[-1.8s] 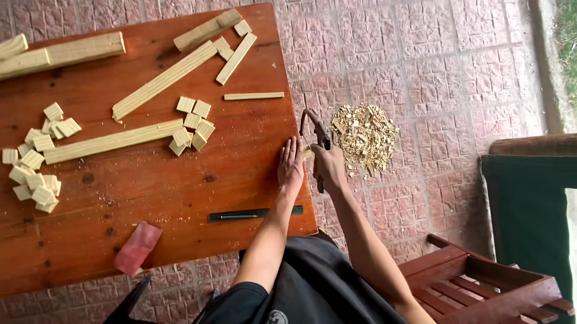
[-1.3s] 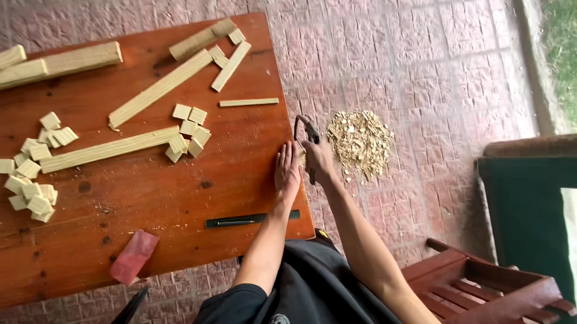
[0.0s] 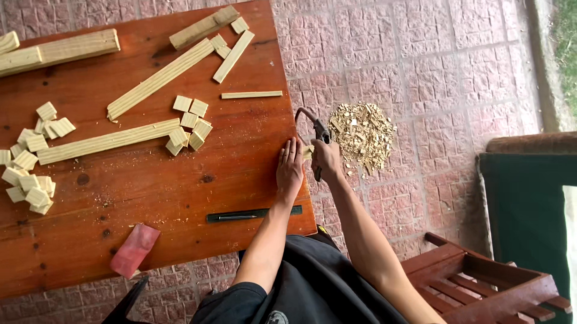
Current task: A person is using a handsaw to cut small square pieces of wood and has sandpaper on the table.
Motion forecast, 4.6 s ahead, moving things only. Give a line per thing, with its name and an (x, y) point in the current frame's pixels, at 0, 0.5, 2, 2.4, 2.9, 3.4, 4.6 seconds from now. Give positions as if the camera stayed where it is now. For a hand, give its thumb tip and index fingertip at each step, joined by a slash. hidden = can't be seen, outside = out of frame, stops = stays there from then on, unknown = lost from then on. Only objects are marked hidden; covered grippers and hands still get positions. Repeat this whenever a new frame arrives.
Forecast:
left hand: (303, 159)/(301, 140) (304, 159)/(303, 141) (296, 129)/(293, 116) (296, 127)/(293, 116) (298, 128)/(293, 115) (297, 125)/(290, 113) (301, 134)/(291, 116)
right hand: (315, 141)/(315, 154) (312, 144)/(314, 154) (316, 152)/(316, 162) (313, 155)/(315, 164) (313, 155)/(315, 165) (311, 154)/(314, 164) (322, 147)/(323, 160)

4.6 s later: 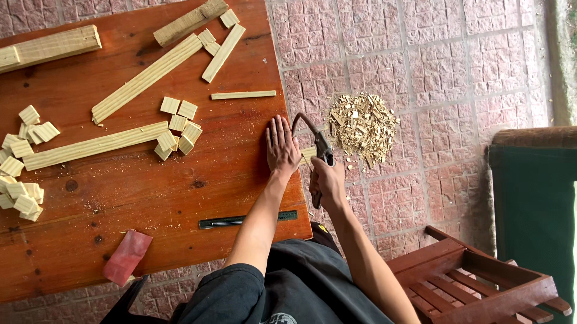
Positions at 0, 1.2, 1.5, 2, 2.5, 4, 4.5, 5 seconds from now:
metal hacksaw: (318, 148) (312, 144) (313, 141) (308, 139) (313, 143) (311, 139) (317, 151) (307, 139)
left hand: (295, 139)/(285, 119) (297, 137)/(286, 117) (300, 143)/(298, 126) (301, 165)/(301, 141) stops
right hand: (314, 159)/(315, 174) (306, 157)/(306, 173) (308, 156)/(308, 170) (307, 154)/(307, 165) (308, 156)/(312, 170) (308, 145)/(311, 158) (310, 167)/(313, 179) (303, 150)/(304, 162)

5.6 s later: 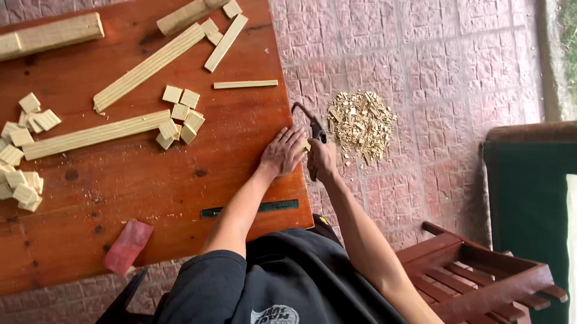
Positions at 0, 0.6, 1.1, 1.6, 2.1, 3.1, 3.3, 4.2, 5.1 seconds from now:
left hand: (303, 154)/(305, 133) (303, 156)/(303, 135) (303, 157)/(304, 135) (303, 156)/(303, 136) (304, 156)/(303, 137) (305, 157)/(304, 141) (304, 155)/(304, 142) (305, 148)/(304, 154) (313, 144)/(307, 148)
right hand: (311, 140)/(312, 155) (309, 148)/(309, 161) (306, 153)/(306, 169) (309, 151)/(311, 164) (310, 152)/(314, 165) (308, 150)/(310, 163) (307, 153)/(309, 166) (306, 156)/(308, 169) (310, 152)/(312, 163)

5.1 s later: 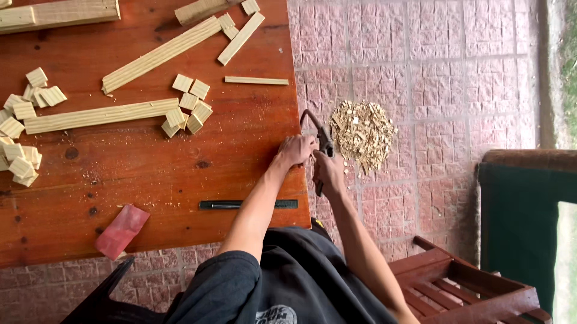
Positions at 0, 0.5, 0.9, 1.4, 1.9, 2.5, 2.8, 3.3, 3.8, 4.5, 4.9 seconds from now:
metal hacksaw: (322, 139) (318, 140) (318, 136) (320, 137) (319, 137) (316, 134) (320, 140) (318, 137) (318, 136) (332, 148) (328, 145)
short pale wood strip: (314, 151) (313, 152) (313, 153) (313, 154) (312, 151) (309, 148) (312, 151) (310, 150) (309, 149) (314, 150) (292, 161)
left hand: (318, 147)/(311, 150) (311, 152)/(305, 159) (310, 151)/(307, 154) (314, 149)/(310, 149) (312, 148)/(307, 149) (306, 150)/(307, 147) (313, 149)/(309, 150) (309, 149)/(308, 148) (308, 149)/(308, 149) (313, 148)/(310, 149) (291, 160)/(288, 163)
right hand: (316, 153)/(318, 164) (314, 145)/(314, 161) (313, 146)/(315, 158) (316, 149)/(317, 161) (315, 152)/(317, 164) (311, 149)/(313, 162) (314, 161)/(314, 177) (312, 152)/(312, 167) (312, 150)/(314, 162) (330, 168)/(332, 182) (322, 179)/(328, 195)

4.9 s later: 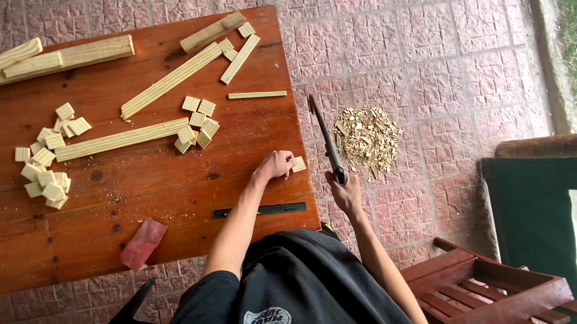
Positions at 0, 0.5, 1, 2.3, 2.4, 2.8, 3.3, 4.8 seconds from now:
metal hacksaw: (328, 144) (283, 145) (275, 145) stops
short pale wood strip: (298, 165) (266, 187) (258, 188) (210, 199) stops
small square wood piece: hidden (267, 178) (203, 155) (165, 121) stops
dark green ruler: (260, 210) (260, 210) (260, 210) (260, 210) (262, 214) (258, 208) (256, 206) (252, 198)
black pen: (254, 212) (254, 212) (254, 212) (254, 212) (232, 218) (229, 208) (224, 206) (230, 201)
left hand: (296, 163)/(294, 167) (264, 174)/(266, 180) (202, 159)/(206, 158) (201, 207)/(198, 193) (195, 208)/(194, 197) (206, 217)/(205, 215) (212, 206)/(210, 207) (209, 207)/(205, 192)
right hand: (326, 177)/(333, 192) (297, 198)/(304, 201) (280, 206)/(289, 199) (235, 225)/(234, 214) (236, 223)/(236, 212) (235, 214)/(233, 206) (227, 211)/(227, 204) (230, 208)/(234, 200)

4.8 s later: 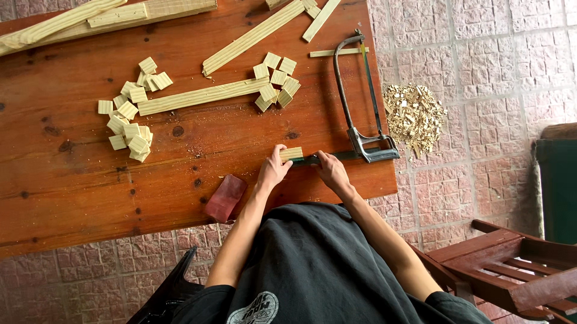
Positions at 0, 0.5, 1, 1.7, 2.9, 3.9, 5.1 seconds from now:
black pen: (311, 158) (311, 159) (312, 159) (311, 159) (311, 160) (318, 143) (307, 154)
right hand: (312, 165)/(315, 157) (312, 167)/(316, 158) (312, 166)/(316, 158) (310, 166)/(313, 156) (311, 166)/(312, 155) (317, 133)/(311, 144) (297, 155)/(298, 153)

